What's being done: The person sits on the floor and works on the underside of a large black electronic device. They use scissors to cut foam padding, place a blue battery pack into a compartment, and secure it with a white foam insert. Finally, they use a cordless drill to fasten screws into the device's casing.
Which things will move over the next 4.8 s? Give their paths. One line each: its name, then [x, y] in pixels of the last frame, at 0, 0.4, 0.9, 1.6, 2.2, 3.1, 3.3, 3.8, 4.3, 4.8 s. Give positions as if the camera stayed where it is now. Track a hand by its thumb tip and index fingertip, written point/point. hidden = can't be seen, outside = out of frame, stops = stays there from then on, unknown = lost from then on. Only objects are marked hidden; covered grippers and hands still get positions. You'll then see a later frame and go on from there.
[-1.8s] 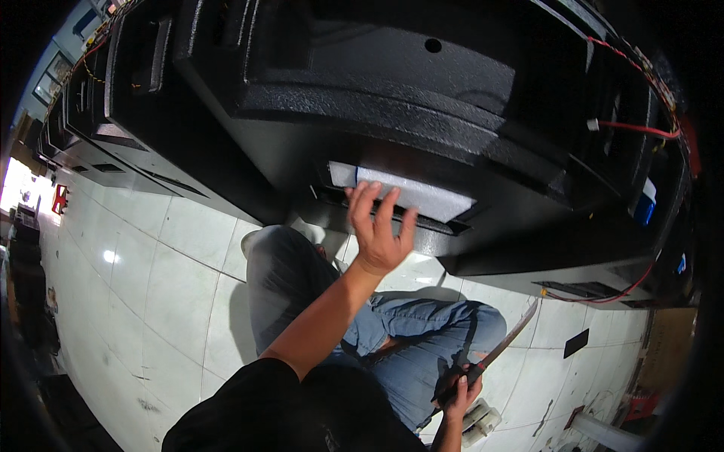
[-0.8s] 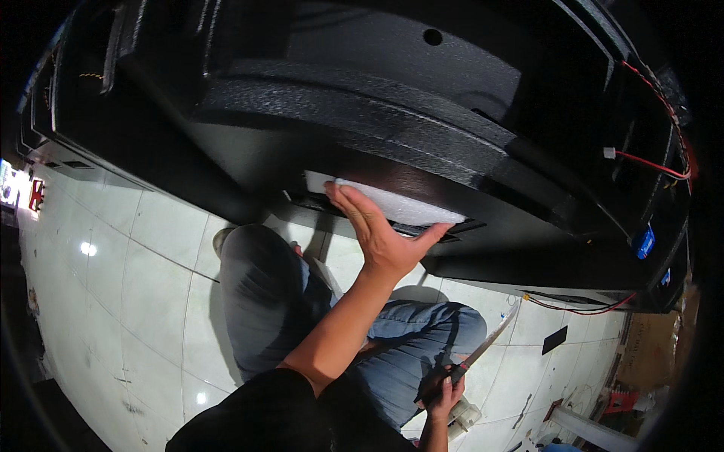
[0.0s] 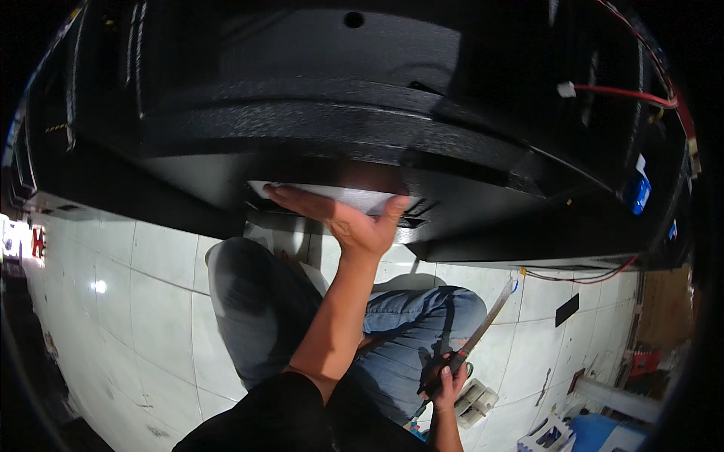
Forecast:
white foam insert: [343, 198] [340, 195] [327, 181] [344, 183] [367, 183] [353, 189] [353, 193] [359, 191] [323, 186] [321, 178]
long knife with black handle: [469, 345] [480, 347] [509, 358] [485, 355] stops
left hand: [402, 199]/[289, 189] [377, 201]/[270, 186] [353, 188]/[261, 172] [316, 210]/[275, 189] [314, 192]/[292, 184] [328, 193]/[311, 200] [328, 195]/[311, 201] [330, 188]/[316, 189] [290, 174]/[292, 180] [246, 175]/[279, 184]
right hand: [445, 367]/[446, 356] [440, 370]/[439, 358] [477, 363]/[471, 357] [494, 323]/[501, 319] [406, 201]/[424, 194] [374, 197]/[409, 196] [379, 196]/[407, 199] [364, 200]/[388, 202] [343, 184]/[353, 191] [371, 193]/[361, 197]

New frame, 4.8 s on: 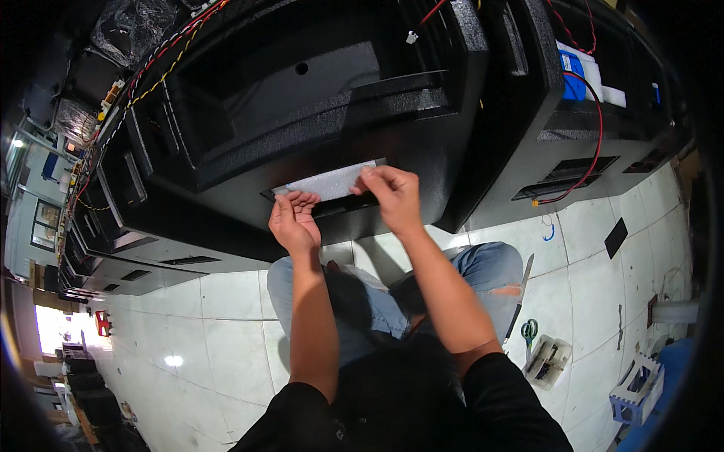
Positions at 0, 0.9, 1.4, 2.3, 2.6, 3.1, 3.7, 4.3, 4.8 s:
black cover plate: hidden hidden hidden [370, 98] [352, 190] [330, 189] [332, 184] [362, 176] [358, 183]
left hand: [276, 196]/[301, 197] [288, 207]/[326, 183] [298, 198]/[325, 182] [334, 244]/[340, 226] [209, 261]/[268, 209] [285, 215]/[298, 225] [289, 202]/[302, 215] [353, 170]/[342, 90] [340, 157]/[340, 80]
right hand: [358, 176]/[357, 183] [350, 204]/[344, 184] [347, 207]/[346, 180] [390, 72]/[385, 101] [401, 229]/[402, 226] [381, 180]/[397, 182] [387, 171]/[403, 185] [387, 170]/[404, 184] [381, 170]/[393, 185]

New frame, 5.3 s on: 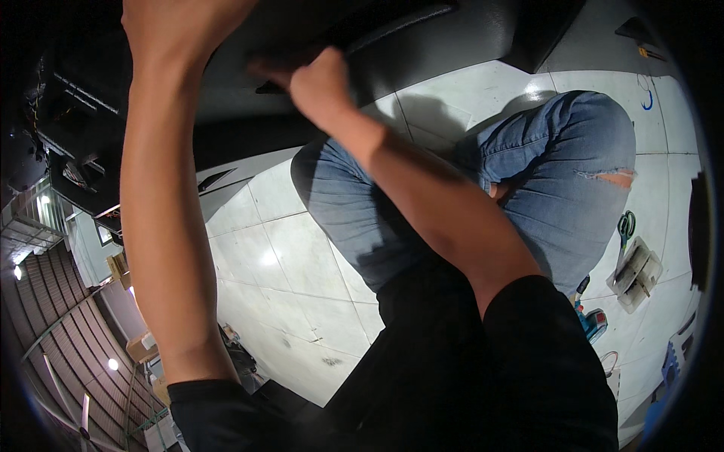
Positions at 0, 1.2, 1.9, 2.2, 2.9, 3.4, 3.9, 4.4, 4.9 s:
black cover plate: [283, 28] outside outside outside outside outside outside outside outside
handful of black screws: hidden hidden hidden hidden hidden hidden [650, 268] [604, 225] [616, 209]
right hand: [259, 74]/[281, 62] [663, 305]/[656, 307] [647, 283]/[647, 284] [638, 247]/[638, 250] [639, 244]/[640, 247] [647, 260]/[645, 261] [659, 268]/[654, 258] [603, 225]/[602, 219] [615, 206]/[616, 205]

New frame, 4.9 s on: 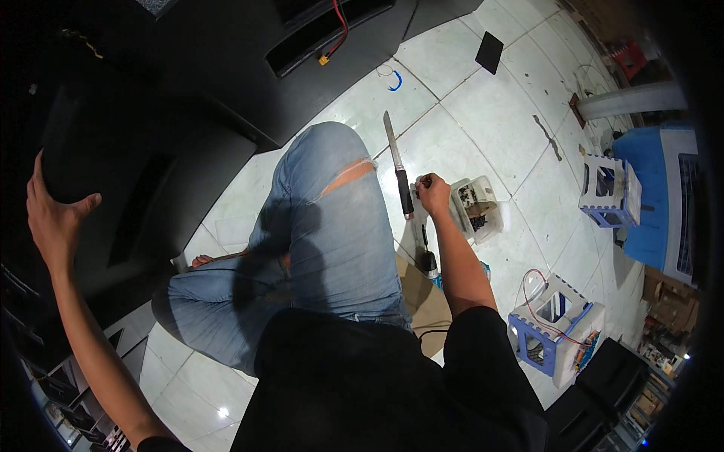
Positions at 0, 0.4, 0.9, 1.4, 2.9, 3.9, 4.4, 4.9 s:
teal cordless drill: [436, 275] [436, 275] [436, 275] [436, 275] [436, 275] [436, 275] [446, 280] [456, 253]
right hand: [418, 182]/[421, 180] [431, 195]/[434, 193] [425, 167]/[429, 165] [434, 164]/[435, 160] [423, 220]/[429, 220] [424, 220]/[428, 220] [458, 291]/[453, 275] [476, 257]/[471, 236]

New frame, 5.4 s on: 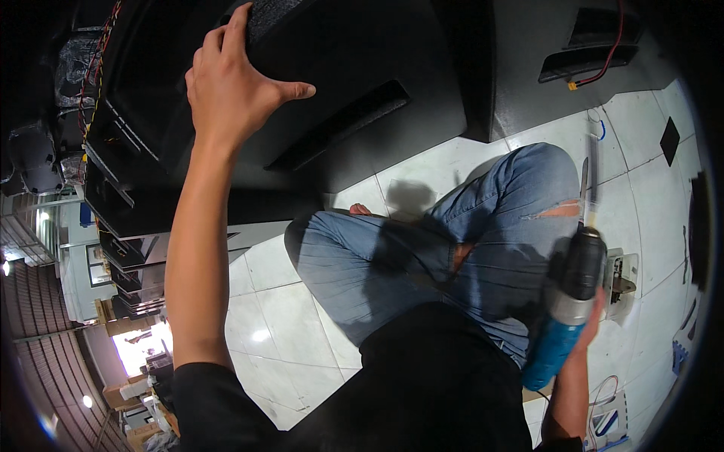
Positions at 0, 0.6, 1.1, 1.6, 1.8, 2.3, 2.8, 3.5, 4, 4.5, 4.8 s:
teal cordless drill: [566, 316] [419, 228] [411, 216] [409, 216] [418, 220] [424, 228] [406, 207] [464, 282] [516, 297] [516, 304] [516, 304]
small black screw: hidden [364, 74] [367, 58] [364, 55] [363, 54] [363, 57] hidden hidden hidden hidden hidden
left hand: [305, 84]/[253, 6] [296, 85]/[244, 4] [297, 86]/[245, 2] [296, 86]/[243, 3] [294, 86]/[241, 5] [294, 84]/[242, 3] [290, 86]/[242, 7] [296, 71]/[246, 3] [513, 282]/[498, 233] [481, 285]/[470, 244] [487, 272]/[477, 231]
right hand: [568, 303]/[578, 282] [449, 244]/[453, 205] [437, 238]/[453, 191] [428, 241]/[453, 189] [425, 246]/[452, 198] [416, 254]/[438, 198] [410, 232]/[426, 167] [489, 278]/[473, 232] [581, 278]/[582, 255] [575, 249]/[578, 238] [574, 245]/[578, 241]

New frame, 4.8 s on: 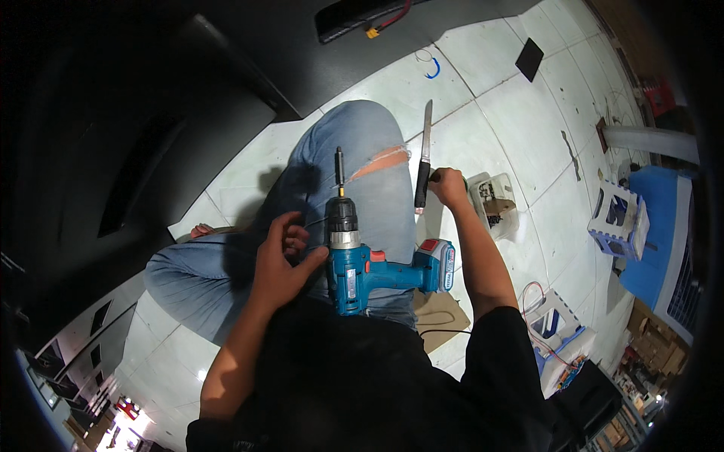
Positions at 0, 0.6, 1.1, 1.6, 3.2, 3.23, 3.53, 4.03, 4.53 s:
teal cordless drill: [362, 269] [362, 269] [362, 269] [362, 269] [384, 308] [371, 309] [345, 326] [340, 315] [307, 277]
handful of black screws: [434, 177] [324, 251] [273, 267] [280, 263] hidden hidden hidden hidden hidden
small black screw: hidden hidden hidden hidden [251, 238] [250, 235] [233, 250] [210, 244] [189, 169]
left hand: [323, 253]/[300, 216] [324, 208]/[348, 206] [268, 247]/[273, 246] [274, 243]/[280, 243] [244, 237]/[248, 228] [240, 236]/[246, 227] [228, 248]/[228, 242] [204, 249]/[213, 241] [185, 178]/[198, 173]
right hand: [431, 184]/[435, 179] [380, 222]/[380, 208] [491, 185]/[495, 185] [493, 186]/[496, 185] [376, 319]/[375, 292] [365, 330]/[363, 296] [362, 304]/[328, 290] [347, 294]/[319, 276] [317, 266]/[298, 232]

